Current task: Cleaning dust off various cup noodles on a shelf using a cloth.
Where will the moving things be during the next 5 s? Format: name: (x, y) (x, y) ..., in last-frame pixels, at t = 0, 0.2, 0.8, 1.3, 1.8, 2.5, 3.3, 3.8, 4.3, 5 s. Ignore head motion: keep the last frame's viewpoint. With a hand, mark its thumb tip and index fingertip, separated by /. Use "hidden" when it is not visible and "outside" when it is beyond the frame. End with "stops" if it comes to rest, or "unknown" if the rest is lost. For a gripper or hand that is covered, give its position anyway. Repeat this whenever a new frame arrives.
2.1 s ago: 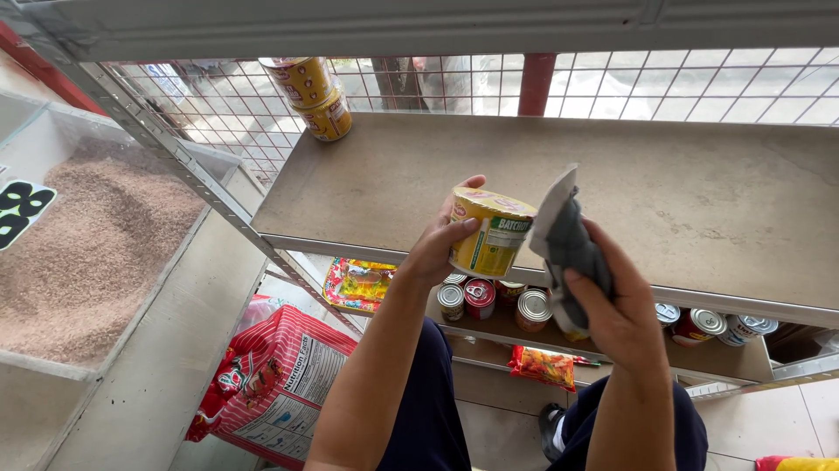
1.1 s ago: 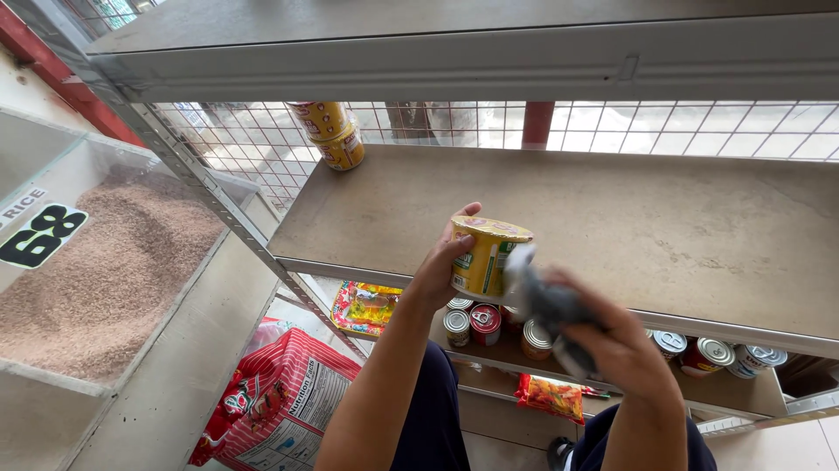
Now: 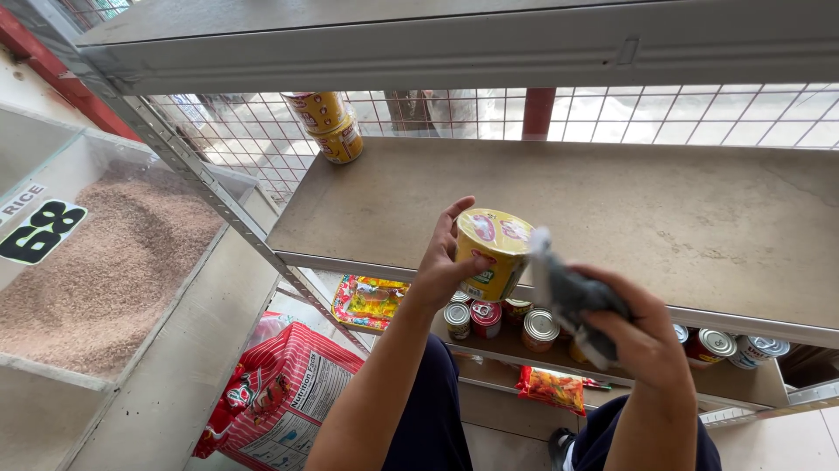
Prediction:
yellow cup noodles: (492, 253) (505, 259) (459, 300) (468, 285) (449, 295) (475, 290) (478, 306) (493, 299) (499, 304) (505, 315)
gray cloth: (572, 296) (591, 269) (488, 283) (539, 259) (489, 284) (524, 262) (507, 282) (530, 270) (539, 276) (550, 281)
left hand: (489, 269)/(472, 202) (511, 310)/(483, 213) (493, 337)/(472, 252) (486, 323)/(457, 240) (491, 322)/(465, 246) (496, 328)/(469, 247) (512, 332)/(495, 262) (515, 334)/(492, 255) (521, 343)/(501, 259) (527, 354)/(513, 270)
right hand: (584, 316)/(571, 270) (575, 299)/(589, 246) (508, 317)/(503, 278) (533, 287)/(538, 248) (491, 306)/(497, 261) (510, 283)/(532, 243) (496, 310)/(528, 258) (520, 287)/(544, 250) (525, 297)/(546, 257) (522, 297)/(560, 252)

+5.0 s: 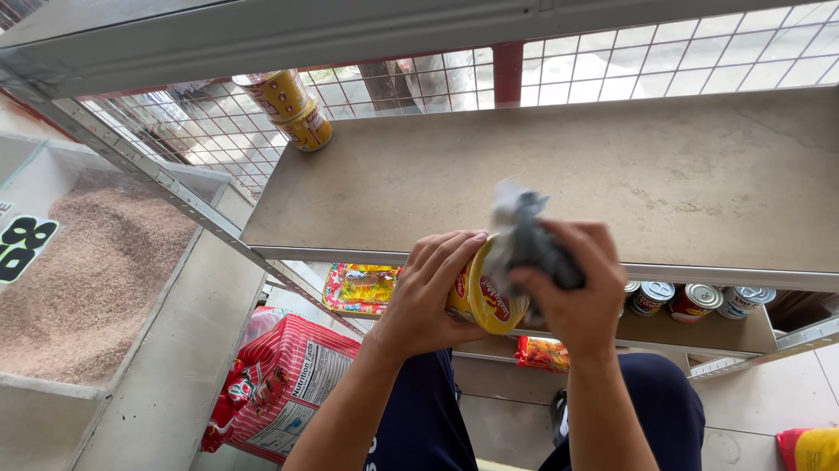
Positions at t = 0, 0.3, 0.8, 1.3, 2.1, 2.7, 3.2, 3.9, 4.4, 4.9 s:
yellow cup noodles: (482, 287) (480, 273) (463, 284) (485, 285) (489, 286) (464, 275) (470, 262) (480, 273) (464, 281) (476, 275)
gray cloth: (527, 249) (560, 230) (492, 256) (538, 230) (540, 236) (491, 243) (538, 230) (531, 224) (501, 260) (521, 231)
left hand: (506, 324)/(486, 240) (498, 316)/(471, 230) (497, 309)/(463, 228) (502, 327)/(478, 239) (508, 325)/(487, 242) (491, 312)/(455, 227) (491, 304)/(456, 220) (498, 314)/(474, 231) (497, 314)/(471, 234) (497, 317)/(466, 234)
right hand: (500, 267)/(535, 218) (533, 245)/(568, 208) (490, 270)/(510, 231) (516, 245)/(544, 220) (521, 248)/(547, 225) (496, 258)/(504, 220) (521, 246)/(540, 211) (515, 239)/(538, 204) (488, 289)/(506, 237) (510, 259)/(532, 233)

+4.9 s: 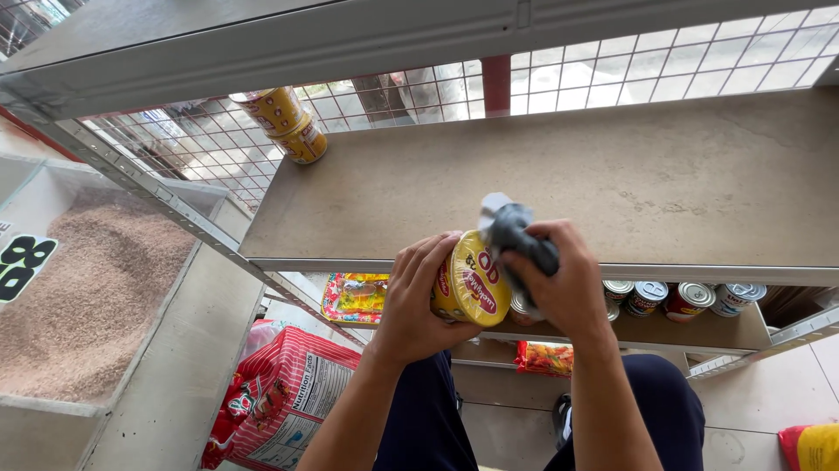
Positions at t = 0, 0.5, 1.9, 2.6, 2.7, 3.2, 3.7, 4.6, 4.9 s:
yellow cup noodles: (469, 279) (472, 289) (430, 244) (428, 243) (428, 247) (426, 244) (423, 243) (422, 240) (436, 249)
gray cloth: (514, 235) (518, 243) (475, 255) (473, 255) (491, 251) (508, 245) (491, 261) (479, 258) (514, 238)
left hand: (491, 319)/(458, 240) (491, 329)/(462, 247) (400, 245)/(431, 241) (393, 244)/(427, 240) (390, 246)/(421, 239) (385, 245)/(411, 237) (386, 244)/(411, 236) (394, 243)/(423, 236) (399, 242)/(428, 238)
right hand: (504, 263)/(525, 237) (493, 273)/(521, 244) (457, 276)/(501, 224) (441, 294)/(491, 222) (463, 274)/(511, 215) (468, 272)/(517, 213) (466, 286)/(495, 212) (461, 286)/(498, 220) (480, 265)/(528, 210)

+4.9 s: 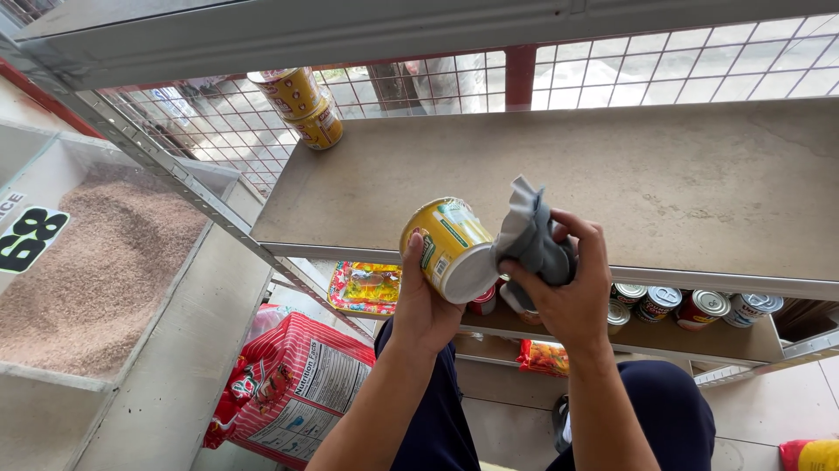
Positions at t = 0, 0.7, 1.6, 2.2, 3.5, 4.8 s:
yellow cup noodles: (450, 247) (462, 252) (447, 244) (453, 244) (493, 278) (487, 275)
gray cloth: (532, 241) (542, 246) (510, 254) (509, 262) (553, 235) (555, 235)
left hand: (413, 239)/(442, 236) (427, 246)/(451, 242) (415, 240)/(441, 234) (448, 252)/(421, 234) (485, 301)/(472, 246) (473, 295)/(461, 236)
right hand: (496, 267)/(548, 213) (503, 263)/(552, 219) (480, 284)/(532, 267) (482, 285)/(537, 268) (544, 250)/(539, 238) (549, 263)/(534, 241)

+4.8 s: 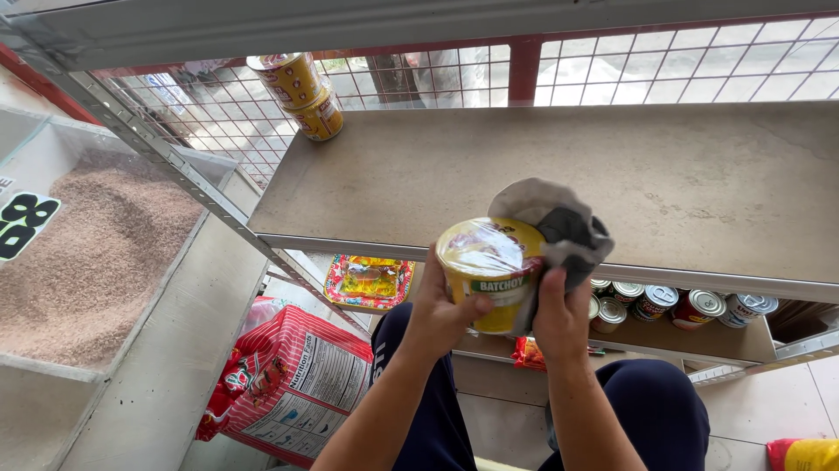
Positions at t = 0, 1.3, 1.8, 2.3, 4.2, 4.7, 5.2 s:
yellow cup noodles: (489, 275) (457, 279) (297, 176) (276, 160) (285, 153) stops
gray cloth: (558, 235) (533, 247) (556, 244) (563, 237) hidden (603, 235) (513, 271)
white cup noodles with dark label: hidden hidden hidden hidden outside (347, 131) (463, 253)
left hand: (475, 294)/(463, 234) (485, 329)/(456, 258) (340, 194)/(269, 163) (304, 171)/(266, 167) outside (379, 193)/(262, 77) (489, 263)/(458, 233)
right hand: (553, 263)/(537, 241) (495, 272)/(520, 263) (565, 244)/(565, 236) (572, 236)/(572, 227) unknown

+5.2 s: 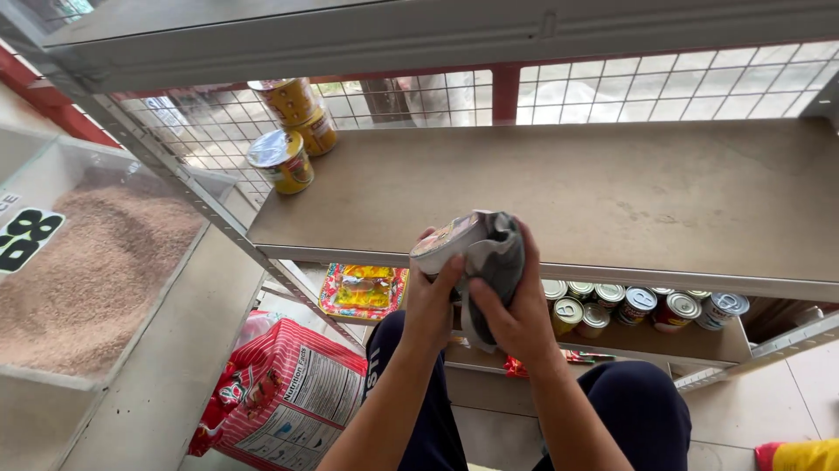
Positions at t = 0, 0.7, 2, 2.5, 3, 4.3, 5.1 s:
gray cloth: (490, 266) (507, 256) (497, 266) (502, 265) (486, 270) (485, 250) (451, 248)
white cup noodles with dark label: (446, 251) (452, 266) (457, 267) (464, 278) (446, 265) (439, 263) (405, 260)
left hand: (469, 259)/(442, 234) (446, 256)/(444, 245) (433, 255)/(444, 246) (443, 259)/(452, 255) (441, 258)/(434, 246) (432, 268)/(423, 247) (431, 282)/(404, 246)
right hand: (469, 281)/(510, 217) (491, 265)/(500, 234) (483, 271)/(476, 265) (469, 285)/(498, 256) (487, 261)/(484, 243) (499, 276)/(456, 259) (439, 278)/(456, 238)

